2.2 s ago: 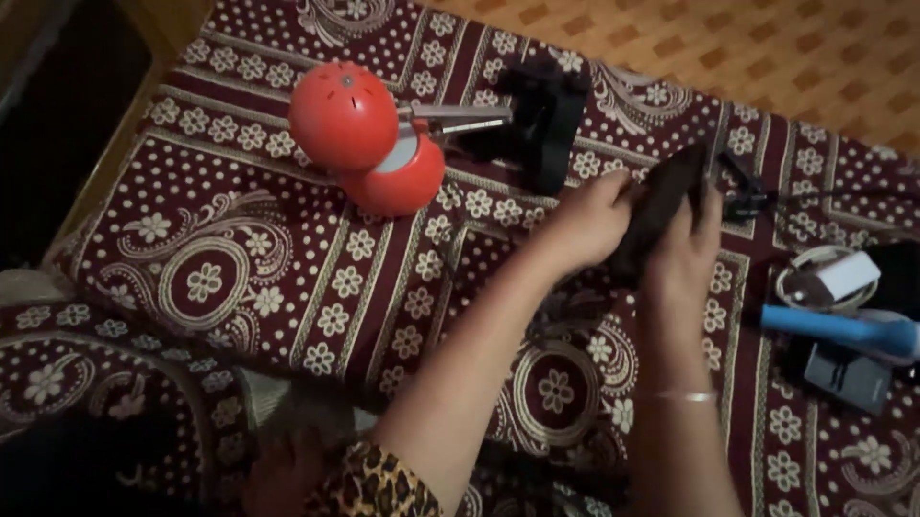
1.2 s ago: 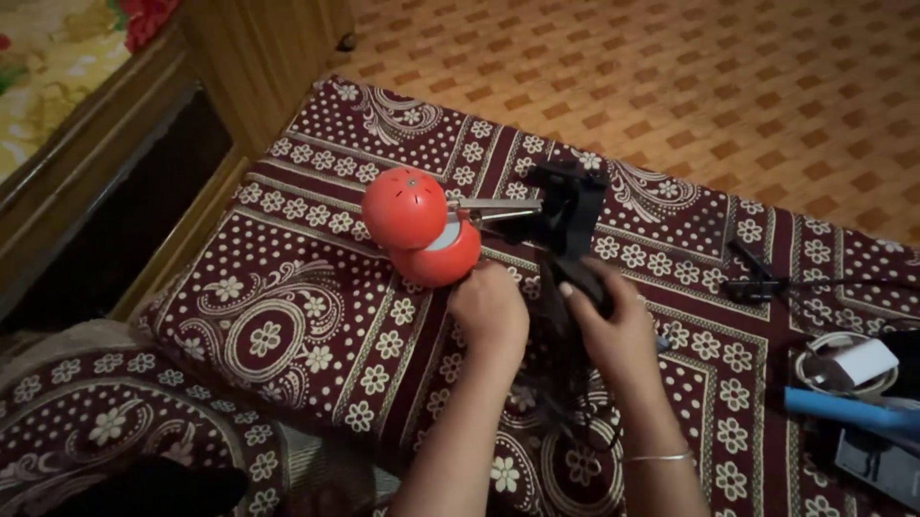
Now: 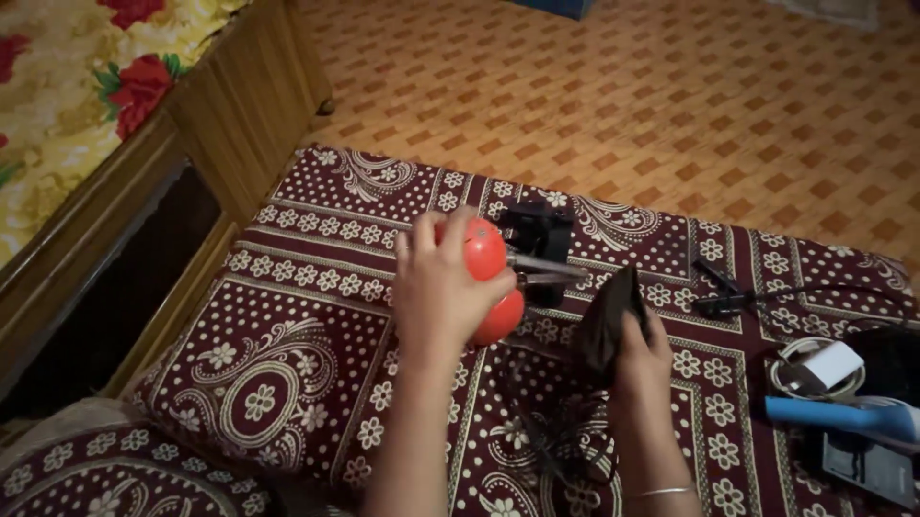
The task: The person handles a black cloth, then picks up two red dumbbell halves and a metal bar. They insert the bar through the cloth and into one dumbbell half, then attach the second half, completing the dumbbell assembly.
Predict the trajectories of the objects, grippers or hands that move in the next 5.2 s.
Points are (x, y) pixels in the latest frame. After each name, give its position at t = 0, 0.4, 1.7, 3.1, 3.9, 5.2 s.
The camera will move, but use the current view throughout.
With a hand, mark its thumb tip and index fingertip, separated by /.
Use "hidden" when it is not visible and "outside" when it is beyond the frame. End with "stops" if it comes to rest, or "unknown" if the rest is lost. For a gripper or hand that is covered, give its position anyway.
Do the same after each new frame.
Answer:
red folding desk lamp with metal arm and black cord: (489, 299) (499, 301) (466, 295) (482, 295) (495, 284) (473, 279)
black cloth: (607, 325) (611, 339) (744, 327) (757, 307) (737, 363) (683, 343)
left hand: (509, 278)/(472, 210) (646, 253)/(627, 171) (628, 267)/(652, 233) (693, 279)/(693, 278) (651, 273)/(663, 277) (597, 248)/(618, 233)
right hand: (629, 312)/(626, 297) (625, 318)/(630, 285) (787, 303)/(795, 272) (770, 270)/(754, 264) (790, 314)/(736, 283) (744, 344)/(690, 293)

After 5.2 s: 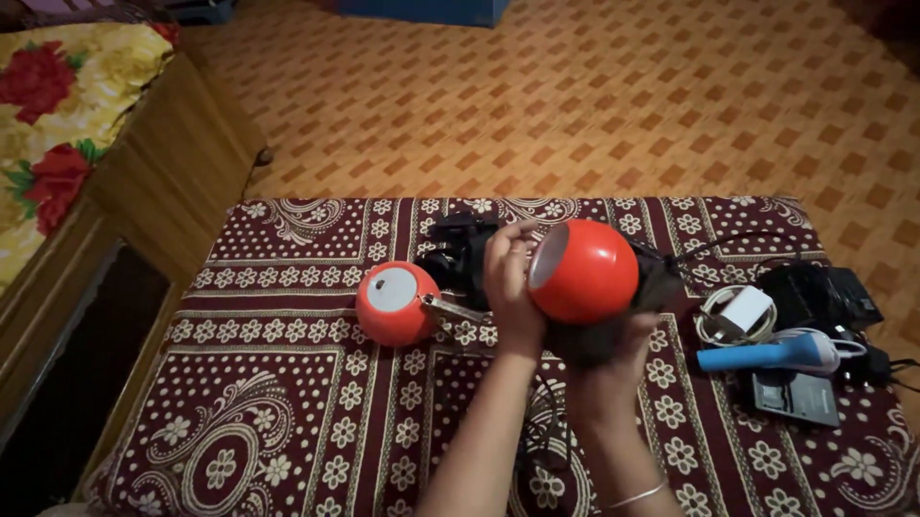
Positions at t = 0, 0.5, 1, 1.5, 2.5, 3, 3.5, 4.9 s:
red folding desk lamp with metal arm and black cord: (401, 303) (408, 319) (402, 304) (572, 115) (552, 330) (527, 301) (543, 341) (545, 321)
black cloth: (611, 323) (656, 263) (642, 233) (504, 317) (625, 285) (542, 309) (557, 294) (566, 328)
left hand: (517, 248)/(537, 229) (590, 211)/(583, 182) (618, 168)/(595, 160) (594, 119)/(566, 149) (402, 222)/(399, 233) (484, 269)/(492, 276) (490, 278)/(489, 282) (486, 279)/(483, 279)
right hand: (657, 315)/(613, 273) (637, 243)/(670, 218) (602, 226)/(677, 196) (515, 292)/(478, 293) (596, 298)/(624, 258) (526, 342)/(530, 303) (542, 301)/(539, 279) (566, 355)/(555, 327)

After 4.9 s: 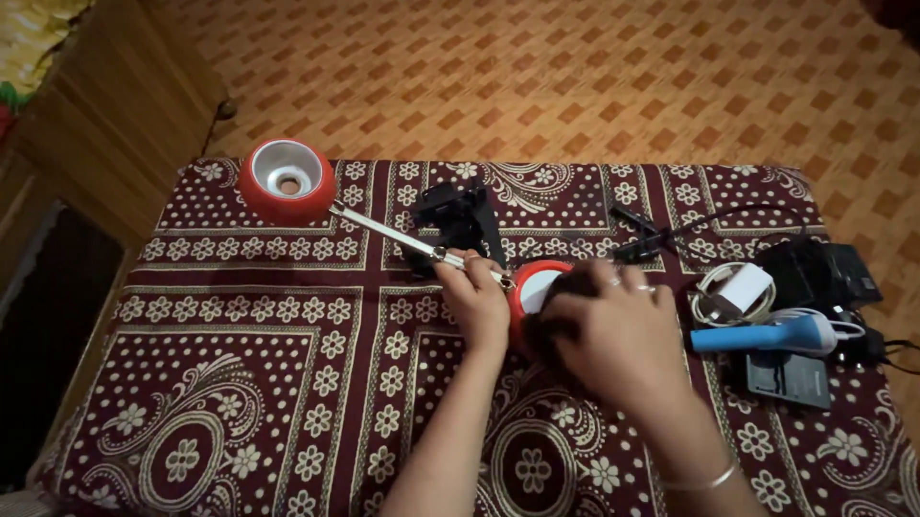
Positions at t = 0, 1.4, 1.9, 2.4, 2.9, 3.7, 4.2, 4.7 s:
black cloth: (561, 309) (613, 323) (612, 322) (609, 318) (601, 316) (599, 313) stops
left hand: (472, 255)/(470, 255) (539, 288)/(532, 283) (521, 289)/(517, 278) (524, 275)/(527, 238) (542, 285)/(541, 241) (547, 280)/(556, 248) (534, 291)/(537, 279) (521, 287)/(533, 286)
right hand: (560, 338)/(549, 308) (615, 301)/(628, 282) (612, 300)/(622, 285) (615, 286)/(624, 277) (580, 295)/(611, 275) (582, 294)/(610, 279) (574, 289)/(598, 279) (574, 287)/(598, 283)

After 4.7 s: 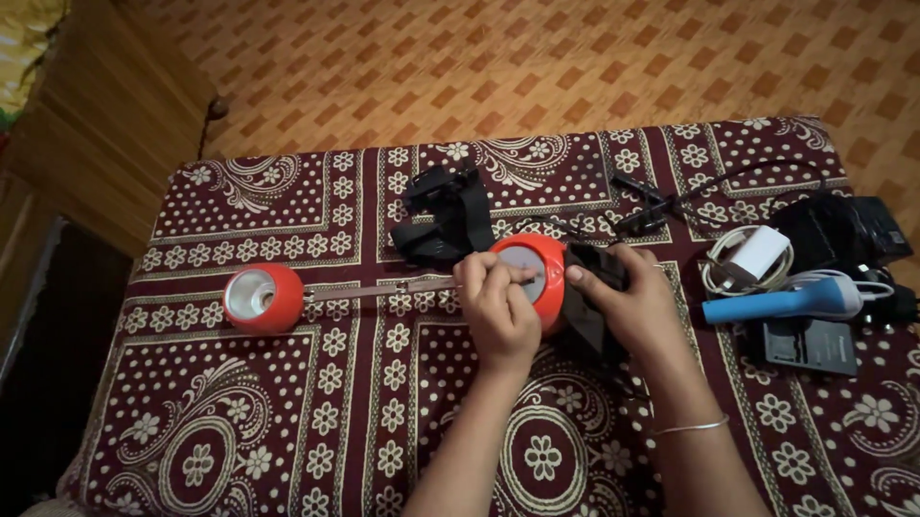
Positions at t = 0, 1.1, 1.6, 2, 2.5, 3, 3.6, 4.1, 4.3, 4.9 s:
red folding desk lamp with metal arm and black cord: (530, 283) (533, 287) (532, 286) (526, 263) (516, 259) (497, 295) (527, 279) (548, 276) (536, 276) (497, 271)
black cloth: (591, 299) (601, 294) (565, 245) (565, 277) (538, 266) (510, 234) (579, 271) (692, 255) (693, 257) (534, 245)
left hand: (512, 279)/(525, 278) (514, 249)/(517, 223) (499, 240)/(510, 233) (496, 233)/(497, 239) (494, 242)/(500, 240) (466, 261)/(468, 270) (494, 255)/(486, 255) (577, 295)/(529, 213) (545, 259)/(518, 223) (494, 218)/(503, 208)
right hand: (569, 274)/(597, 267) (598, 257)/(611, 255) (558, 222)/(561, 222) (538, 279)/(556, 268) (519, 295)/(530, 278) (494, 261)/(500, 252) (582, 240)/(587, 232) (755, 210)/(718, 225) (761, 204)/(705, 215) (531, 259)/(553, 223)

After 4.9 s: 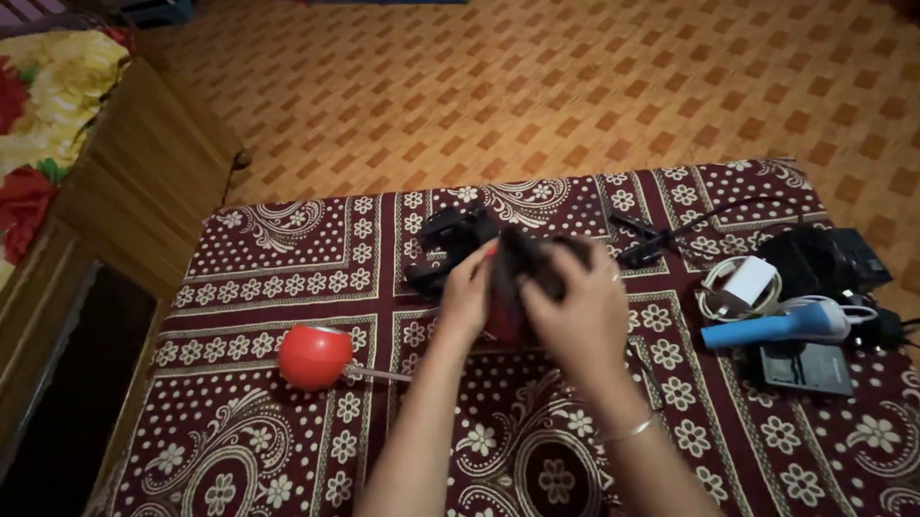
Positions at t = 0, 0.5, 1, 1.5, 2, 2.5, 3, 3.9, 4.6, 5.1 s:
red folding desk lamp with metal arm and black cord: (500, 299) (519, 268) (514, 278) (526, 281) (517, 273) (509, 280) (509, 280) (505, 295) (399, 280) (382, 285)
black cloth: (532, 273) (515, 296) (548, 269) (626, 296) (550, 305) (547, 286) (548, 288) (548, 297) (591, 288) (454, 293)
left hand: (495, 250)/(504, 241) (495, 243)/(503, 241) (494, 237)/(497, 236) (553, 281)/(489, 240) (526, 243)/(504, 257) (526, 240)/(500, 257) (531, 242)/(496, 257) (525, 280)/(478, 238) (429, 296)/(380, 244) (411, 289)/(363, 257)
right hand: (530, 286)/(548, 253) (484, 330)/(493, 296) (555, 240)/(552, 238) (668, 256)/(632, 257) (583, 287)/(594, 272) (550, 257)/(564, 242) (549, 265)/(556, 253) (555, 272)/(546, 266) (602, 263)/(593, 250) (420, 328)/(414, 305)

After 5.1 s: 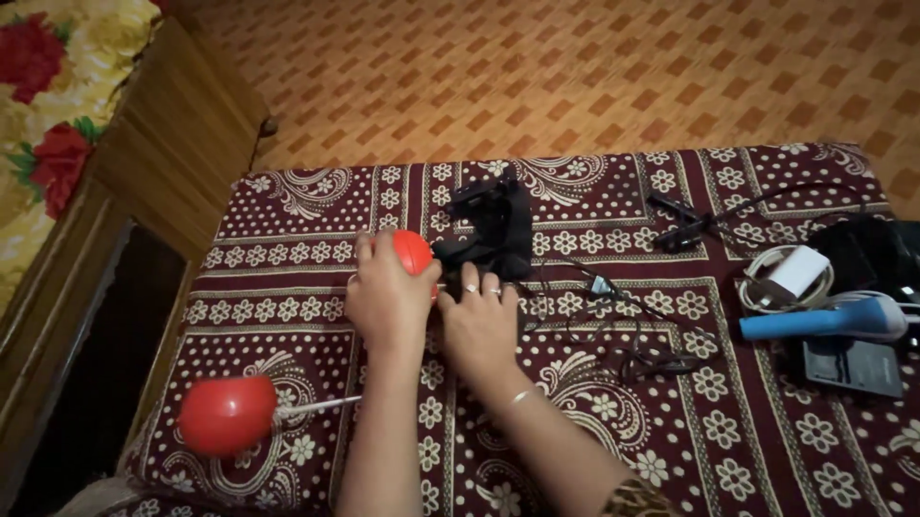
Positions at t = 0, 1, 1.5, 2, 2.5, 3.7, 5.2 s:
red folding desk lamp with metal arm and black cord: (408, 261) (381, 289) stops
black cloth: (482, 273) (585, 277) (502, 326) (484, 294) (525, 290) (567, 280) (580, 269)
left hand: (437, 266)/(388, 231) (511, 254)/(506, 292) (496, 262)/(499, 263) (456, 290)/(474, 257) (464, 299)/(480, 290) (494, 303)/(501, 293) (516, 275)/(521, 264)
right hand: (445, 307)/(440, 283) (560, 267)/(585, 256) (519, 322)/(539, 308) (479, 284)/(479, 272) (539, 268)/(548, 257) (567, 254)/(576, 244) (596, 240)/(575, 235)

